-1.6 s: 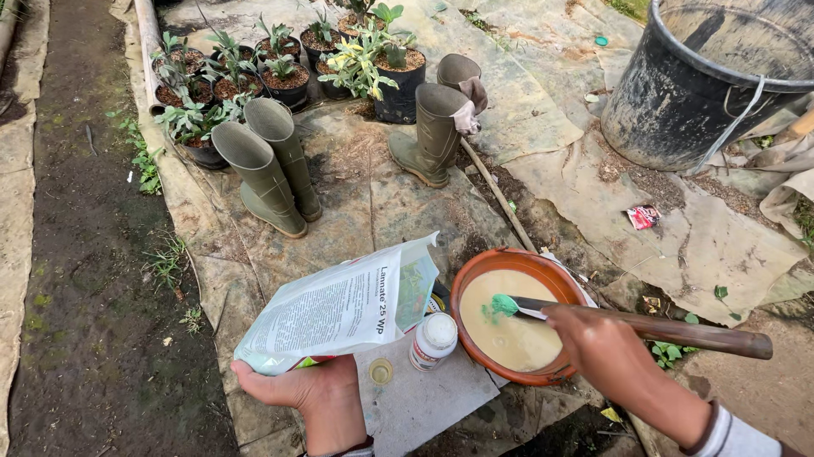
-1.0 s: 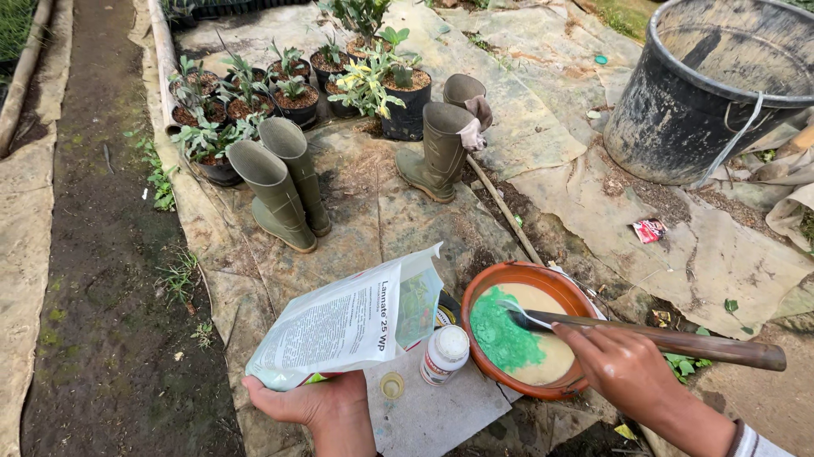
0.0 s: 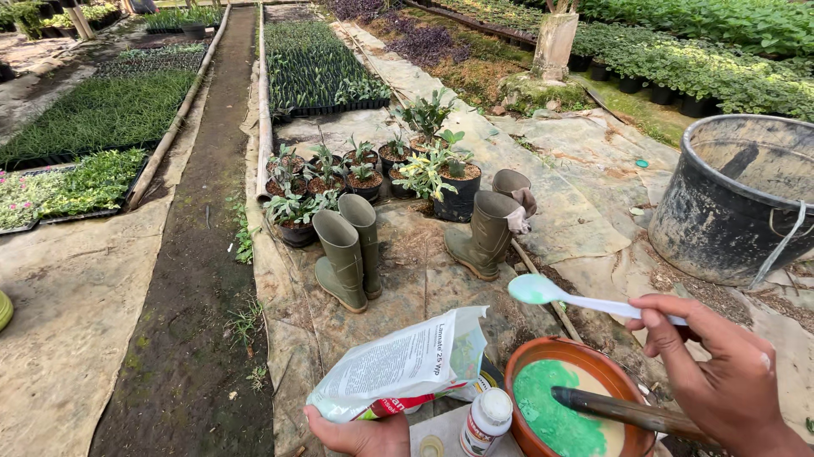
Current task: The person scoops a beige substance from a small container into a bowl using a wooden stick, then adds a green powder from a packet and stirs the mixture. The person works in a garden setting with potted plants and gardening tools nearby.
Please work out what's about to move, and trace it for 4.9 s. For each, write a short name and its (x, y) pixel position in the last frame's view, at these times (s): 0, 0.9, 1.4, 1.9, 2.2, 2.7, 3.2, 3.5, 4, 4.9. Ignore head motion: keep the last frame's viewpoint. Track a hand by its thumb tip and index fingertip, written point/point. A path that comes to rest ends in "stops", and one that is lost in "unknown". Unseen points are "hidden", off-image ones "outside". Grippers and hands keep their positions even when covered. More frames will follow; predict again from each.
white Lannate powder packet: (401, 368) (345, 346) (364, 394) (380, 402) stops
brown bamboo stirring stick: (661, 420) (661, 420) (661, 420) (661, 420) (661, 420) (686, 414) (642, 411) (645, 411) (603, 409) (600, 414)
left hand: (306, 409)/(334, 360) (284, 401)/(317, 362) (269, 398)/(264, 391) (287, 381)/(291, 366) (388, 339)/(390, 327) (545, 378)/(537, 360) (520, 360)/(515, 346) (524, 364)/(518, 349) (518, 366)/(509, 352) (516, 364)/(509, 352)
right hand: (653, 323)/(645, 302) (388, 326)/(387, 319) (387, 387)/(393, 383) (473, 377)/(462, 347) outside (726, 428)/(717, 415) (634, 441)/(621, 412) (636, 446)/(624, 422) (600, 444)/(588, 411) (600, 439)/(589, 408)

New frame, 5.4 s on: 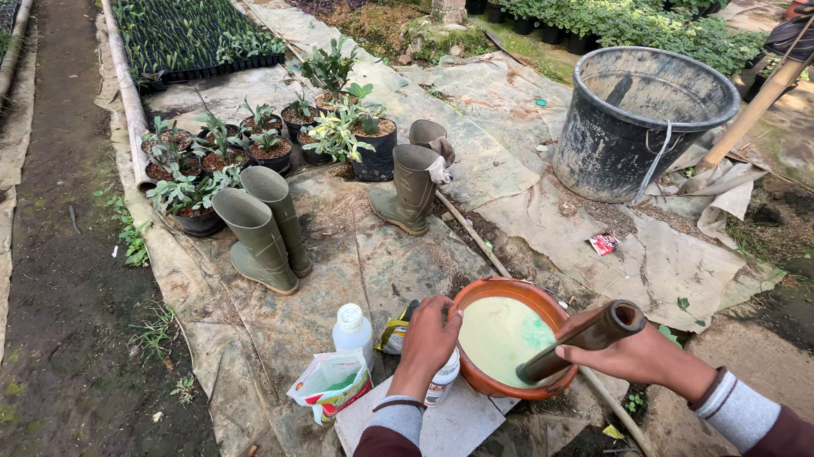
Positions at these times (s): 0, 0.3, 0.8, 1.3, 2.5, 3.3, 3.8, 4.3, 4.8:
brown bamboo stirring stick: (581, 343) (562, 351) (582, 343) (570, 342) (588, 349) (609, 347) (605, 338) (567, 350) (552, 367)
right hand: (561, 354)/(557, 341) (546, 369)/(533, 346) (559, 361)/(552, 345) (540, 357)/(533, 333) (553, 361)/(544, 343) (547, 366)/(538, 348) (551, 348)/(560, 331) (546, 358)/(540, 333) (541, 364)/(530, 338)

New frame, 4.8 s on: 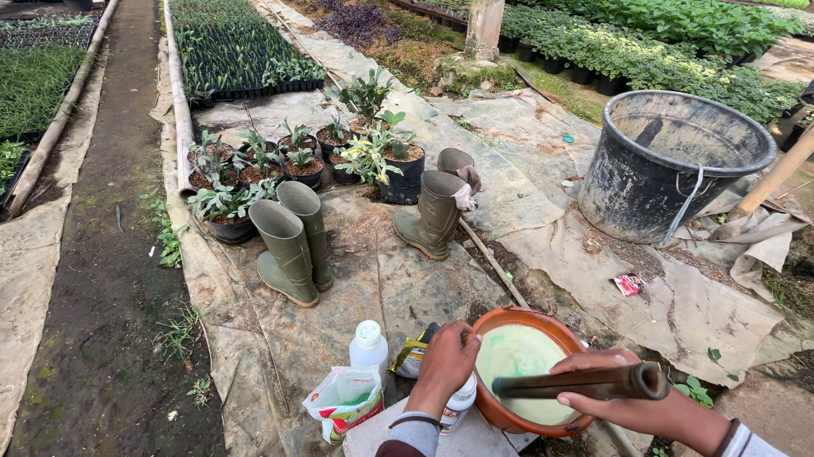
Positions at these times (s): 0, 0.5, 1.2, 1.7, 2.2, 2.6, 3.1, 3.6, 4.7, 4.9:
brown bamboo stirring stick: (579, 383) (597, 393) (597, 383) (598, 390) (594, 384) (577, 378) (585, 374) (598, 377) (600, 375) (597, 382)
right hand: (562, 401)/(552, 374) (570, 396)/(575, 384) (572, 393)/(568, 380) (572, 400)/(577, 383) (572, 397)/(576, 379) (562, 393)/(553, 365) (565, 383)/(563, 364) (572, 380)/(576, 369) (577, 387)/(578, 370) (577, 394)/(572, 376)

